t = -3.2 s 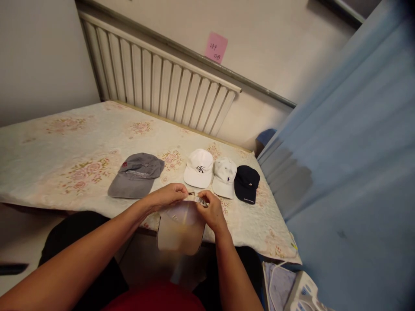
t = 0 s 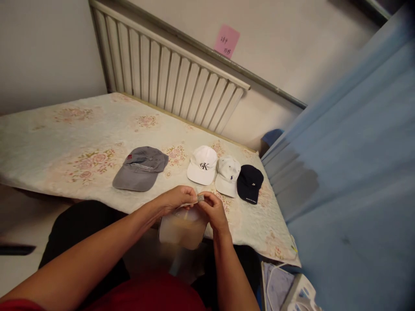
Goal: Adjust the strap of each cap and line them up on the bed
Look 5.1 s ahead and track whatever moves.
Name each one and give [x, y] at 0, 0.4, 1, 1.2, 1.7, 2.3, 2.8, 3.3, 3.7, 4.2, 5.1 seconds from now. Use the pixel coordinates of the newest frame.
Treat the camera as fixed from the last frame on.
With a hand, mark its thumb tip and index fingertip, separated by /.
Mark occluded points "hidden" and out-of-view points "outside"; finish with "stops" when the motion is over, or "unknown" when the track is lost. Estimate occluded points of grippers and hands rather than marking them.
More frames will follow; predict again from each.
left hand: [199, 201]/[194, 202] [197, 201]/[197, 198] [197, 199]/[193, 197] [194, 203]/[193, 200] [192, 204]/[192, 197] [183, 201]/[187, 196] [188, 200]/[188, 200] [188, 200]/[187, 203] [185, 202]/[187, 203] [185, 208]/[194, 203] [187, 206]/[190, 198]
right hand: [199, 203]/[199, 196] [200, 202]/[201, 196] [196, 204]/[197, 197] [196, 204]/[197, 198] [198, 204]/[198, 198] [198, 204]/[198, 197] [195, 203]/[196, 197] [192, 203]/[193, 197] [189, 206]/[190, 199] [189, 211]/[193, 197] [203, 210]/[197, 203]

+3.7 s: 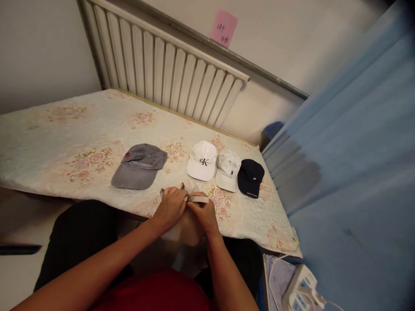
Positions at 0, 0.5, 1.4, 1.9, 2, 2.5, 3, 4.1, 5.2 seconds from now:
left hand: [185, 199]/[187, 200] [185, 205]/[194, 200] [187, 203]/[190, 195] [184, 202]/[186, 196] [184, 201]/[186, 196] [183, 203]/[186, 200] [170, 193]/[174, 184] [180, 199]/[187, 188] [192, 204]/[192, 202]
right hand: [189, 203]/[190, 196] [189, 207]/[193, 193] [203, 206]/[197, 199] [204, 206]/[196, 204] [205, 206]/[197, 204] [205, 206]/[197, 202] [209, 205]/[201, 205] [207, 207]/[201, 198] [205, 207]/[199, 198]

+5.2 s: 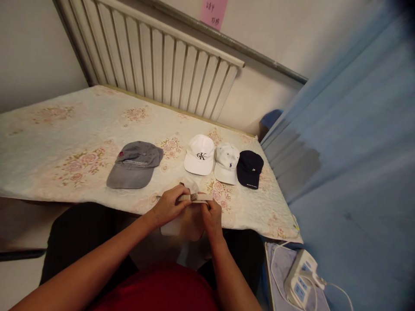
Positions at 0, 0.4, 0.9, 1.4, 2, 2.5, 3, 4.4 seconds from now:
right hand: [204, 202]/[197, 194] [204, 203]/[196, 199] [203, 203]/[196, 200] [204, 203]/[197, 194] [204, 204]/[196, 195] [204, 204]/[195, 200] [203, 205]/[195, 199] [196, 206]/[198, 193]

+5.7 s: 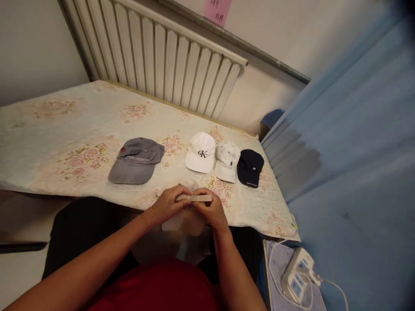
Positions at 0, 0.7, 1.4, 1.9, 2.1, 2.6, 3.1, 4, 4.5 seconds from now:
left hand: [189, 199]/[191, 196] [189, 200]/[191, 197] [189, 199]/[190, 197] [188, 198]/[189, 193] [188, 198]/[188, 195] [190, 199]/[190, 199] [192, 199]/[191, 201] [193, 198]/[191, 202] [190, 197]/[185, 202]

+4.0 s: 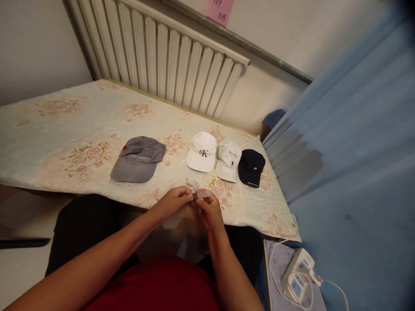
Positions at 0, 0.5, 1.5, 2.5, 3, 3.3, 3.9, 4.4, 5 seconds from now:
beige baseball cap: [188, 213] [186, 211] [184, 211] [185, 210] [193, 204] [199, 181] [191, 195] [183, 200] [183, 201]
left hand: [195, 196]/[192, 201] [192, 195]/[187, 201] [190, 195]/[182, 203] [193, 200]/[185, 206] [190, 201]/[189, 204] [192, 188]/[197, 184] [185, 203]/[187, 207] [180, 185]/[179, 186] [181, 186]/[177, 193]
right hand: [196, 201]/[198, 194] [192, 203]/[192, 194] [200, 202]/[194, 203] [196, 197]/[188, 200] [208, 180]/[205, 184] [205, 163]/[200, 169] [190, 188]/[188, 187] [184, 193]/[181, 190] [188, 189]/[184, 185]

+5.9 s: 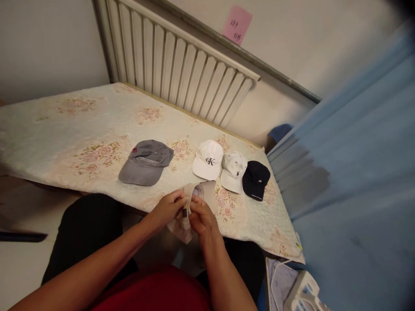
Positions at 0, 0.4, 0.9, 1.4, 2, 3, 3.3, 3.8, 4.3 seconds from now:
left hand: [189, 199]/[185, 205] [186, 198]/[183, 205] [184, 198]/[181, 205] [181, 198]/[178, 206] [182, 201]/[179, 208] [177, 204]/[176, 209] [179, 207]/[173, 211] stops
right hand: [189, 203]/[185, 196] [187, 204]/[188, 203] [186, 205]/[183, 198] [185, 204]/[185, 199] [185, 206]/[186, 198] [183, 203]/[185, 200] [182, 204]/[184, 201] stops

